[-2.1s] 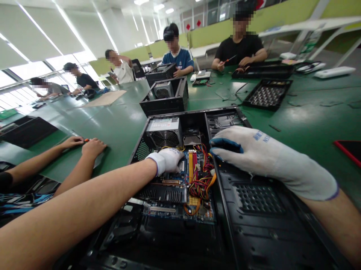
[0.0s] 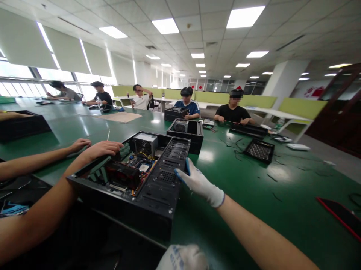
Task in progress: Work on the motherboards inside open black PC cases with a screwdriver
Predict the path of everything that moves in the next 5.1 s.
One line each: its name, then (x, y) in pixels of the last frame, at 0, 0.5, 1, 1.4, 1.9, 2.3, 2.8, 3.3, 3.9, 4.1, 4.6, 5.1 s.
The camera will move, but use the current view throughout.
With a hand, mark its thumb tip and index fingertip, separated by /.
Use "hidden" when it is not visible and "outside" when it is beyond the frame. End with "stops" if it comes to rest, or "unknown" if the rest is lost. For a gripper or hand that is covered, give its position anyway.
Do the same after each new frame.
black PC case with blue motherboard: (128, 168) (94, 154) stops
black PC case with dark motherboard and red card: (186, 134) (184, 135) (185, 135) (187, 142) (188, 153) (206, 183) (226, 213) (234, 224) (231, 221) (231, 222) (236, 225) (236, 227)
CPU cooler fan with blue label: hidden hidden hidden hidden (218, 198) (218, 198) (218, 198) (218, 198) (218, 198) (218, 198) (208, 196) (208, 198)
left hand: (194, 222)/(193, 216) (183, 220)/(182, 215) (183, 218)/(182, 216) (183, 217)/(183, 219) (183, 218)/(183, 221) (188, 227)/(187, 232) (219, 240)/(211, 245) (228, 257)/(220, 264) (223, 251)/(217, 259) stops

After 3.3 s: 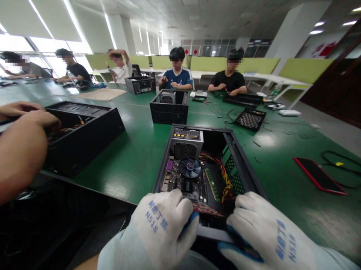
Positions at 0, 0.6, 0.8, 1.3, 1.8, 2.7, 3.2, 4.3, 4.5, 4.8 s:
black PC case with dark motherboard and red card: (206, 187) (206, 185) (207, 187) (210, 189) (209, 191) (210, 187) (214, 189) (204, 193) stops
CPU cooler fan with blue label: (190, 167) (190, 167) (190, 167) (188, 166) (188, 167) (207, 156) (214, 157) (219, 156) stops
left hand: (195, 215)/(187, 221) (192, 210)/(185, 217) (190, 210)/(184, 217) (191, 210)/(185, 218) (191, 211)/(185, 218) (192, 211)/(185, 218) (193, 209)/(185, 216) (185, 175)/(191, 164) (187, 172)/(190, 164) (187, 173)/(189, 167)
right hand: (228, 243)/(222, 220) (226, 231)/(219, 207) (206, 197)/(206, 188) (193, 181)/(195, 175) (197, 183)/(194, 179) (210, 155)/(211, 154) (212, 152)/(215, 151) (214, 156)/(214, 152) stops

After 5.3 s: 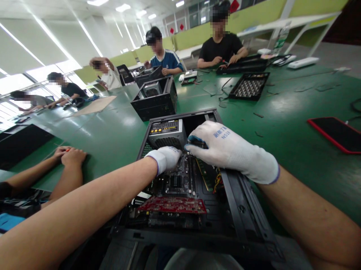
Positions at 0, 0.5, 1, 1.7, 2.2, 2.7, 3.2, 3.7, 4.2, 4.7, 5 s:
black PC case with dark motherboard and red card: (186, 187) (186, 187) (186, 187) (184, 180) (137, 164) (50, 163) stops
black PC case with dark motherboard and green RAM: (155, 99) (155, 99) (155, 99) (155, 99) (155, 99) (155, 99) (154, 102) (156, 107) (162, 131) (171, 163) (177, 174)
left hand: (177, 167)/(179, 160) (175, 172)/(180, 163) (176, 171)/(181, 161) (186, 157)/(183, 152) (132, 209)/(137, 202) (141, 184)/(146, 184) (145, 183)/(148, 183) (143, 182)/(145, 185) (142, 182)/(144, 184) (139, 183)/(137, 190) (155, 201)/(149, 210)
right hand: (187, 148)/(191, 141) (187, 147)/(190, 142) (188, 147)/(192, 141) (226, 156)/(224, 137) (144, 142)/(144, 138) unknown

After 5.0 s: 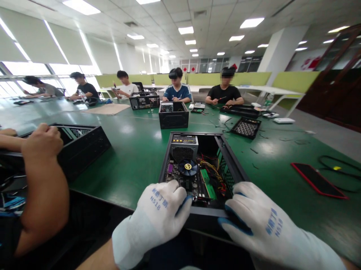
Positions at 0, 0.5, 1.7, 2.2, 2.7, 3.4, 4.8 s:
black PC case with dark motherboard and green RAM: (200, 180) (201, 186) (207, 186) (206, 185) (207, 187) (209, 187) (208, 194)
CPU cooler fan with yellow logo: (188, 167) (188, 167) (186, 171) (205, 165) (206, 164) (209, 163) (220, 160)
left hand: (188, 196)/(181, 204) (188, 209)/(181, 218) (188, 208)/(181, 216) (189, 209)/(180, 217) (187, 207)/(179, 218) (187, 208)/(179, 216) (182, 180)/(188, 171)
right hand: (223, 217)/(230, 215) (235, 232)/(243, 235) (185, 185)/(187, 164) (204, 175)/(206, 159) (206, 169)/(207, 167) (201, 165)/(209, 161) (209, 164)/(210, 157)

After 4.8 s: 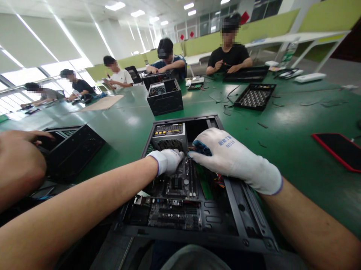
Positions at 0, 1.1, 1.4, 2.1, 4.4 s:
black PC case with dark motherboard and green RAM: (189, 191) (189, 191) (189, 191) (189, 191) (94, 167)
CPU cooler fan with yellow logo: (200, 150) (203, 152) (203, 152) (203, 152) (124, 147)
left hand: (173, 171)/(181, 159) (174, 169)/(178, 162) (177, 169)/(182, 161) (177, 167)/(182, 160) (75, 148)/(90, 151)
right hand: (191, 154)/(196, 145) (190, 156)/(196, 147) (190, 156)/(197, 148) (191, 156)/(198, 149) (126, 147)/(130, 139)

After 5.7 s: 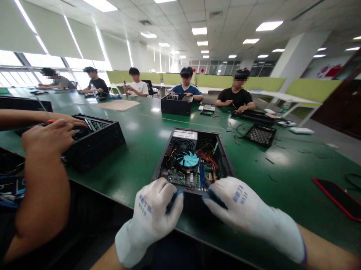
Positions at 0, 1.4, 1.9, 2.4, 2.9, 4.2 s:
black PC case with green motherboard: (193, 169) (214, 194) (213, 195) (216, 196) (212, 197) (212, 197)
CPU cooler fan with turquoise blades: (187, 159) (215, 172) (214, 164) (217, 166) (219, 165) (219, 167)
left hand: (178, 192)/(174, 200) (198, 213)/(191, 223) (197, 213)/(189, 222) (203, 211)/(199, 207) (194, 187)/(196, 178) (193, 184)/(195, 176)
right hand: (205, 199)/(211, 197) (212, 176)/(217, 176) (211, 161)/(212, 157) (215, 167)/(220, 163) (215, 166)/(218, 163) (216, 168)/(217, 162)

